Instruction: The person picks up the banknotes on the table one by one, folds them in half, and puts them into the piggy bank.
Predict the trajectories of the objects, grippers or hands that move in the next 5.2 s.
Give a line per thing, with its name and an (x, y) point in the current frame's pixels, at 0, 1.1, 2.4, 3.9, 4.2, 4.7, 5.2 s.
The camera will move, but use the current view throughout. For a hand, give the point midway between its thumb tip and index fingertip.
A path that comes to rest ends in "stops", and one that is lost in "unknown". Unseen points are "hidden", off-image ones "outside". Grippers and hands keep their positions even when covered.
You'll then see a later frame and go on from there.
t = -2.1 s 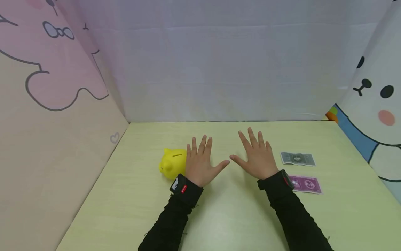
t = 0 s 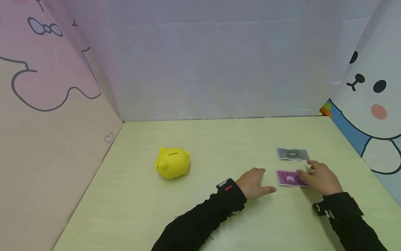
purple banknote: (294, 178) (295, 179) (291, 179) (271, 165) (265, 163) (251, 159) (234, 156)
left hand: (270, 180) (279, 180) (273, 177) (252, 164) (246, 162) (233, 159) (216, 156)
right hand: (302, 168) (303, 173) (299, 173) (282, 158) (277, 155) (265, 154) (250, 153)

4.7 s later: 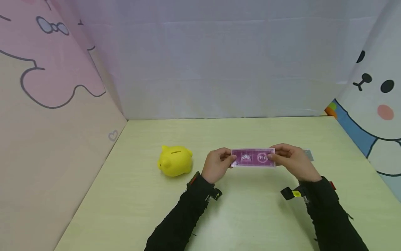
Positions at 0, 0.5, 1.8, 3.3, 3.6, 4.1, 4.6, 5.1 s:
purple banknote: (253, 158) (236, 154) (222, 148) (230, 148) (229, 149) (227, 150) stops
left hand: (235, 158) (218, 155) (205, 149) (218, 148) (221, 151) stops
right hand: (268, 153) (253, 153) (238, 146) (237, 146) (236, 146) (233, 146) (236, 143) (232, 147)

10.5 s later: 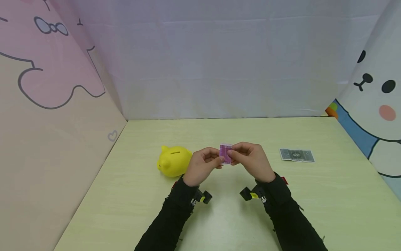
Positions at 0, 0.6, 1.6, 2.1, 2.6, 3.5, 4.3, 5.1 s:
left hand: (223, 157) (218, 152) (223, 155) (226, 157) (225, 157) (225, 157) (226, 160) (230, 163)

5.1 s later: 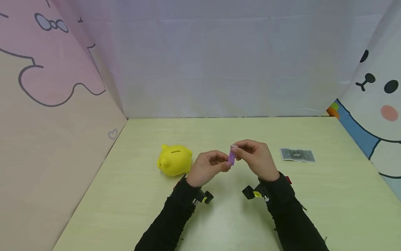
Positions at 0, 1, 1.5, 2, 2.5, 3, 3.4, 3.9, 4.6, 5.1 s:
purple banknote: (232, 155) (230, 154) (230, 154) (229, 155) (227, 157) (225, 159) (225, 158) (221, 156) (200, 149) (192, 152)
yellow piggy bank: (175, 160) (175, 160) (175, 160) (175, 160) (175, 160) (175, 160) (176, 160) (179, 161) (185, 163) (188, 164)
left hand: (230, 163) (228, 161) (211, 150) (184, 142) (173, 145) (171, 147) (173, 149) (177, 151) (183, 153) (187, 155)
right hand: (232, 149) (230, 150) (230, 150) (229, 152) (227, 154) (225, 155) (224, 155) (220, 153) (199, 147) (191, 149)

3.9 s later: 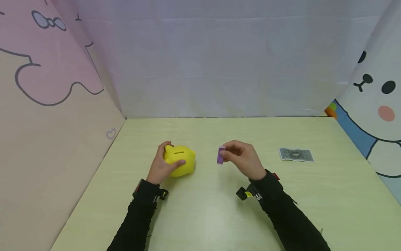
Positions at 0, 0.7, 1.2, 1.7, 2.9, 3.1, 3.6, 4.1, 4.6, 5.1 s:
purple banknote: (221, 155) (200, 149) (192, 151) (192, 153) (192, 156) (192, 156) hidden hidden hidden hidden
yellow piggy bank: (179, 161) (185, 163) (188, 164) stops
left hand: (176, 151) (182, 153) (186, 155) stops
right hand: (220, 152) (199, 146) (191, 149) (190, 150) (192, 155) (192, 155) (191, 158) stops

